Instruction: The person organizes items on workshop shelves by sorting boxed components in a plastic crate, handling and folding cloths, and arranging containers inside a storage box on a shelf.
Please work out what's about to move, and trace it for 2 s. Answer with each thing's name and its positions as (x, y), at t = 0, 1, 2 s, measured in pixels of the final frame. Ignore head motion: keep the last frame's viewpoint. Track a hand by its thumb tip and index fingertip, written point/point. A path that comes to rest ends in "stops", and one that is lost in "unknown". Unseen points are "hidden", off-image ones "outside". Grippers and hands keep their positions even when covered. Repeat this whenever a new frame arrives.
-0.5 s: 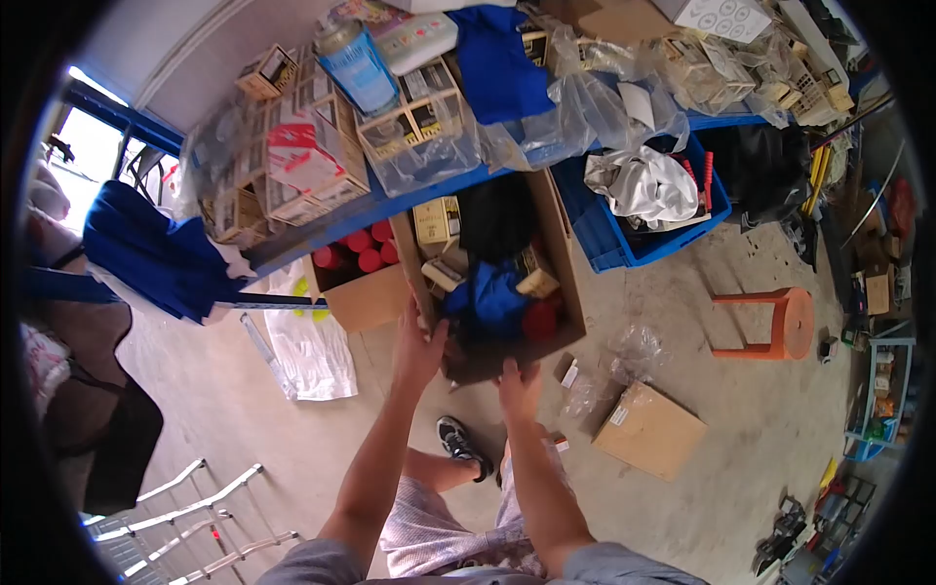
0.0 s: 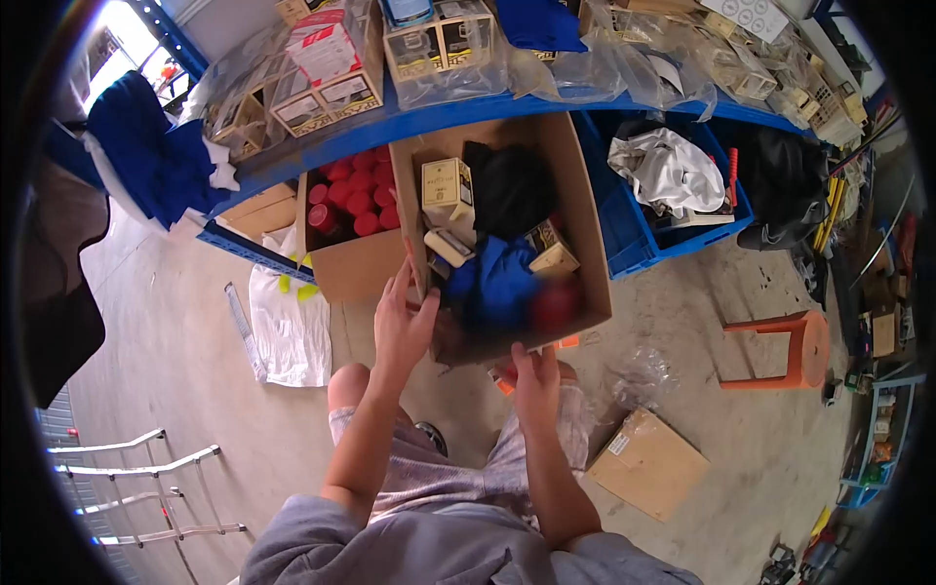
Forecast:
small orange and white box: (570, 342) (574, 354) (558, 317)
left hand: (432, 294)/(411, 259) (461, 330)/(446, 316) (462, 326)/(451, 319)
right hand: (515, 349)/(526, 332) (594, 349)/(588, 344) (554, 330)/(556, 324)

